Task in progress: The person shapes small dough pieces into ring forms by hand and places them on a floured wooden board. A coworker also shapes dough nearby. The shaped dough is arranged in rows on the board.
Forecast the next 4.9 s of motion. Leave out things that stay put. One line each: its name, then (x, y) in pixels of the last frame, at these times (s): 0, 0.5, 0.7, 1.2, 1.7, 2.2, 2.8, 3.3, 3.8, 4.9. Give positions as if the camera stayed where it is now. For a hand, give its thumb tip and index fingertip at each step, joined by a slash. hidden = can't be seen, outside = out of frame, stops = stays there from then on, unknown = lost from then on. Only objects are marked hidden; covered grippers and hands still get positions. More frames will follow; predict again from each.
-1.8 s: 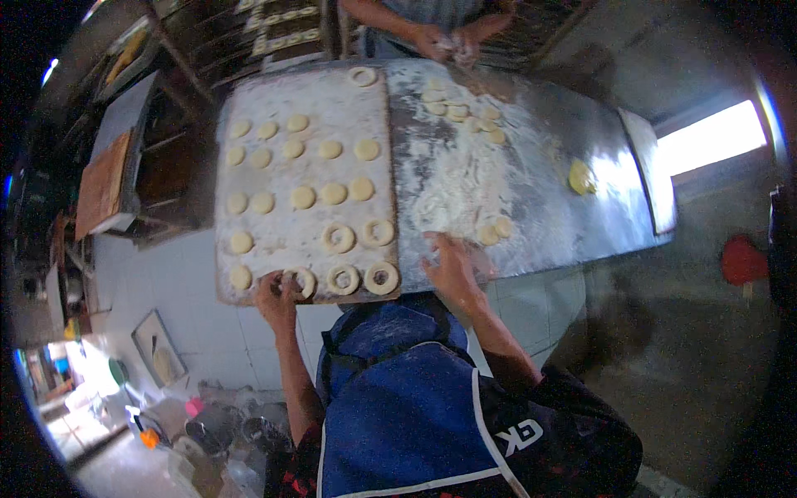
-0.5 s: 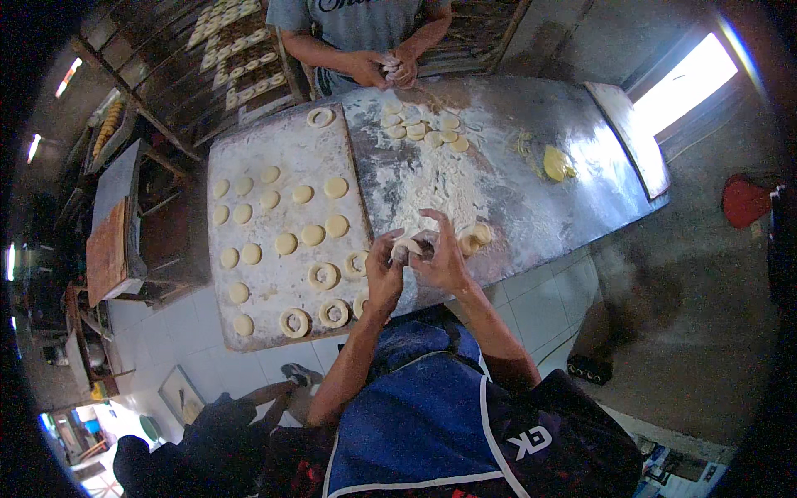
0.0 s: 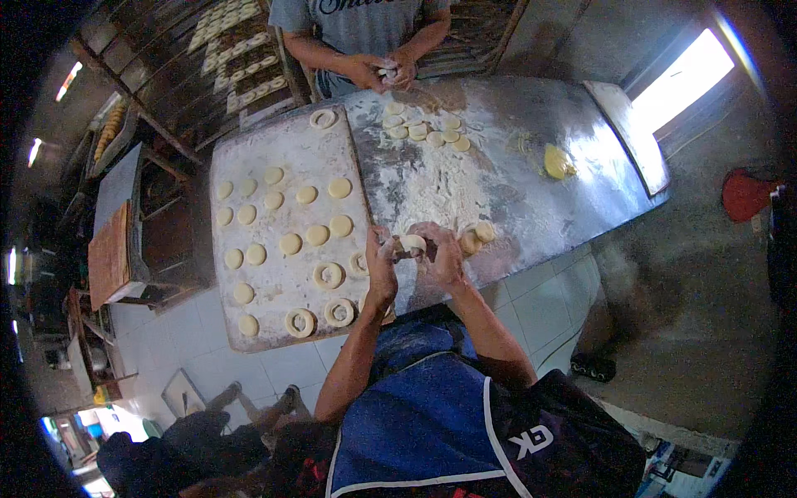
pale dough piece: (412, 244) (396, 253) (397, 257) (364, 266) (300, 286) stops
pale dough piece: (248, 325) (248, 325) (248, 325) (248, 325) (248, 325) (248, 325) (255, 321) (420, 246) hidden hidden
pale dough piece: (243, 293) (243, 293) (243, 293) (243, 293) (243, 293) (243, 293) (245, 298) (456, 248) (433, 245) (405, 245)
left hand: (393, 241)/(390, 233) (373, 239)/(384, 245) (385, 240)/(387, 248) (337, 252)/(355, 261) (275, 277)/(275, 288) (289, 287)/(283, 284) (260, 320)/(251, 317) (426, 248)/(422, 236) (433, 248)/(430, 241) (404, 242)/(397, 247)
right hand: (421, 231)/(414, 244) (394, 242)/(399, 253) (402, 251)/(399, 234) (369, 262)/(368, 259) (317, 286)/(311, 265) (294, 286)/(286, 273) (250, 303)/(246, 293) (462, 248)/(467, 236) (438, 252)/(445, 237) (407, 241)/(407, 248)

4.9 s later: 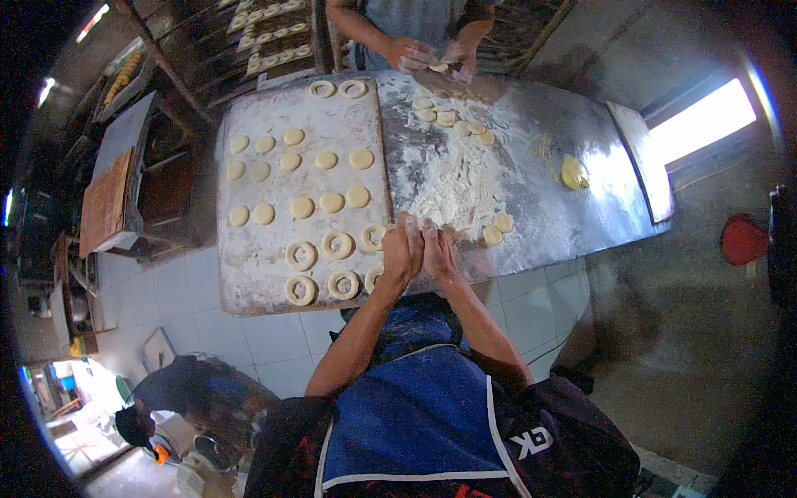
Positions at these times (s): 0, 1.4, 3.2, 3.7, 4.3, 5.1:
pale dough piece: hidden (422, 233) (402, 229) (394, 235) (360, 245) (264, 252)
pale dough piece: (421, 225) (258, 289) stops
left hand: (421, 223)/(411, 227) (239, 288)/(242, 289) (399, 228)/(391, 220) (385, 222)/(387, 236) (336, 231)/(349, 246) (237, 248)/(247, 254)
right hand: (423, 222)/(419, 230) (271, 294)/(266, 262) (416, 216)/(412, 220) (392, 235)/(392, 230) (359, 252)/(360, 248) (267, 262)/(267, 242)

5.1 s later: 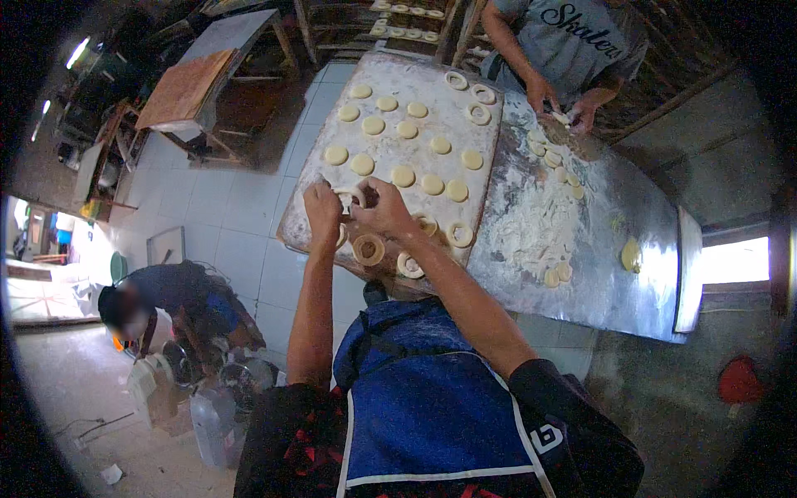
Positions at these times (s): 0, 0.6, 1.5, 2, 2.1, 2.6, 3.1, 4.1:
pale dough piece: (552, 278) (553, 277) (526, 257) (505, 248) (501, 246) (487, 248) (457, 237) (297, 227)
left hand: (322, 183)/(328, 194) (340, 189)/(333, 178) (521, 260)/(525, 241) (505, 238)/(500, 234) (493, 225)/(494, 235) (482, 225)/(477, 239) (447, 215)/(446, 230) (287, 223)/(282, 218)
right hand: (351, 209)/(358, 192) (555, 284)/(562, 275) (522, 266)/(533, 240) (511, 238)/(499, 244) (514, 236)/(499, 242) (494, 241)/(479, 245) (454, 248)/(455, 233) (464, 263)/(467, 247)

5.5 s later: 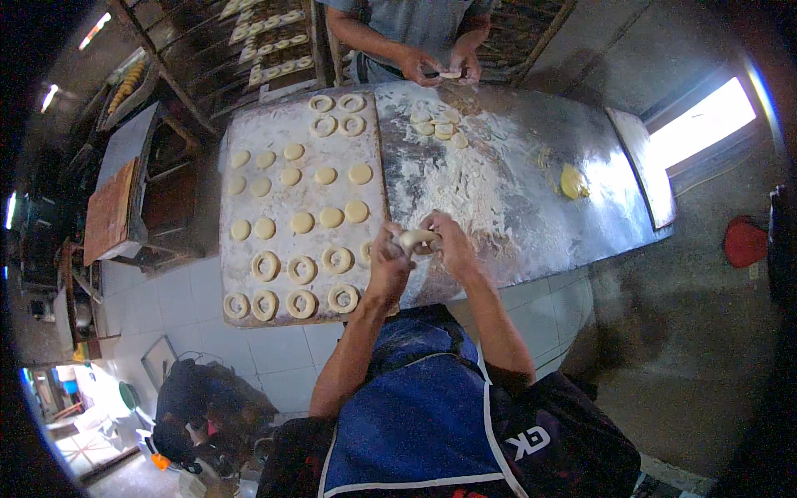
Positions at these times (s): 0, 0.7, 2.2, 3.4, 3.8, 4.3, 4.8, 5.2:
pale dough piece: (417, 238) (403, 243) (305, 276) (231, 270) stops
pale dough piece: (356, 212) (356, 212) (356, 212) (364, 225) (469, 214) (448, 226) (431, 227) (426, 231)
pale dough piece: (330, 217) (330, 217) (330, 217) (313, 218) (422, 222) hidden hidden hidden
left hand: (417, 251)/(407, 228) (381, 228)/(394, 239) (281, 267)/(297, 273) (331, 223)/(326, 210) (423, 227)/(416, 213) (447, 227)/(446, 225) (425, 223)/(429, 224) (420, 229)/(422, 221)
right hand: (427, 227)/(421, 235) (406, 226)/(405, 247) (301, 278)/(313, 276) (367, 229)/(368, 214) (468, 219)/(470, 209) (452, 235)/(461, 224) (435, 236)/(443, 222) (425, 243)/(435, 215)

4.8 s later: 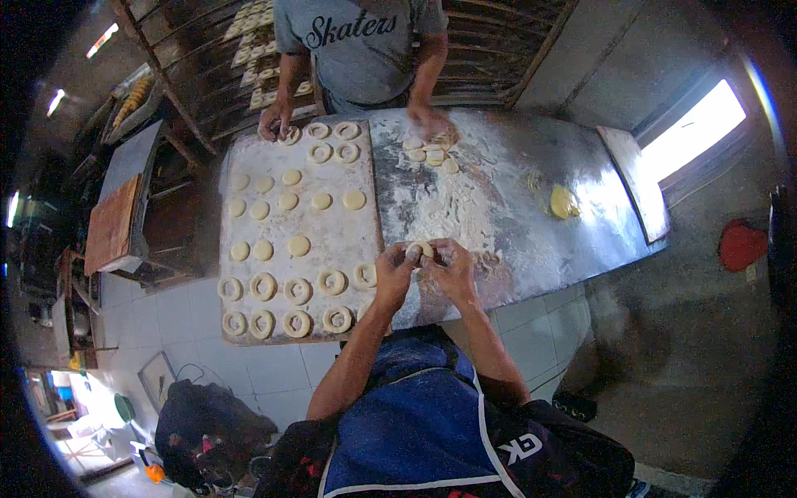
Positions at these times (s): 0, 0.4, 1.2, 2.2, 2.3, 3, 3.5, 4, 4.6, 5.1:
pale dough piece: (421, 250) (416, 255) (410, 253) (378, 267) (369, 270) (357, 238) stops
pale dough piece: hidden hidden hidden (421, 254) (421, 254) (427, 253) (421, 251) (398, 253) (395, 252) (391, 251)
left hand: (415, 247)/(420, 248) (410, 252)/(413, 245) (400, 251)/(400, 249) (372, 262)/(369, 263) (358, 250)/(358, 255) (366, 231)/(354, 228) (417, 260)/(415, 246) (401, 256)/(394, 240) (382, 240)/(382, 232) (386, 248)/(380, 242)
right hand: (425, 259)/(433, 246) (415, 266)/(425, 239) (423, 237)/(418, 230) (381, 270)/(383, 260) (374, 260)/(375, 253) (427, 257)/(426, 243) (425, 255)/(433, 235) (410, 253)/(406, 226) (403, 229)/(410, 217) (399, 237)/(395, 237)

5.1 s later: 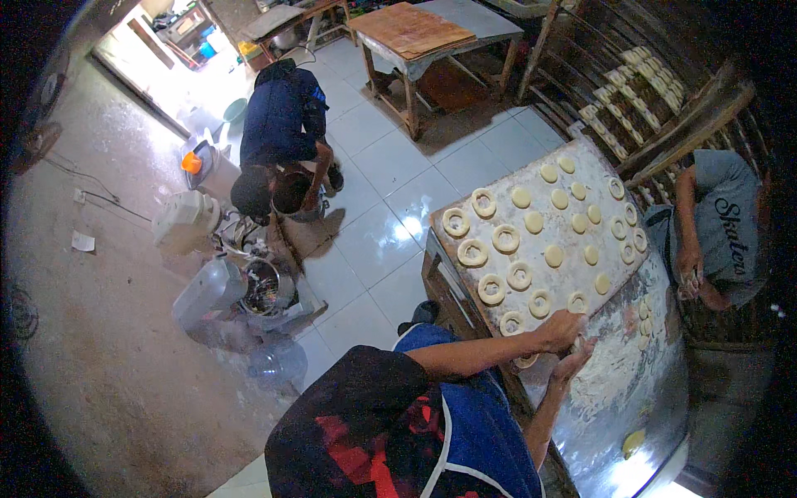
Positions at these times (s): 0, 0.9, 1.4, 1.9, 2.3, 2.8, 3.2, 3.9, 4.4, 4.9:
pale dough piece: (580, 340) (558, 330) (568, 278) (564, 282) stops
pale dough piece: (553, 255) (553, 255) hidden hidden hidden (595, 381) (579, 406) (589, 383) (591, 376) (589, 349)
pale dough piece: (533, 222) (533, 222) (533, 222) (549, 247) (562, 269) (577, 296) (593, 360) (590, 361) hidden hidden
left hand: (580, 333)/(581, 325) (563, 319)/(560, 314) (556, 255)/(549, 251) (545, 245)/(544, 229) (535, 227)/(535, 210) (577, 313)/(579, 293) (584, 358)/(596, 349) (586, 382)/(587, 379) (585, 371)/(596, 361) (602, 345)/(593, 345)
right hand: (592, 340)/(583, 331) (554, 332)/(555, 330) (561, 290)/(586, 285) (547, 280)/(559, 263) (547, 260)/(557, 247) (590, 379)/(596, 373) (579, 408)/(586, 405) (584, 389)/(597, 391) (605, 379)/(605, 370) (599, 348)/(574, 350)

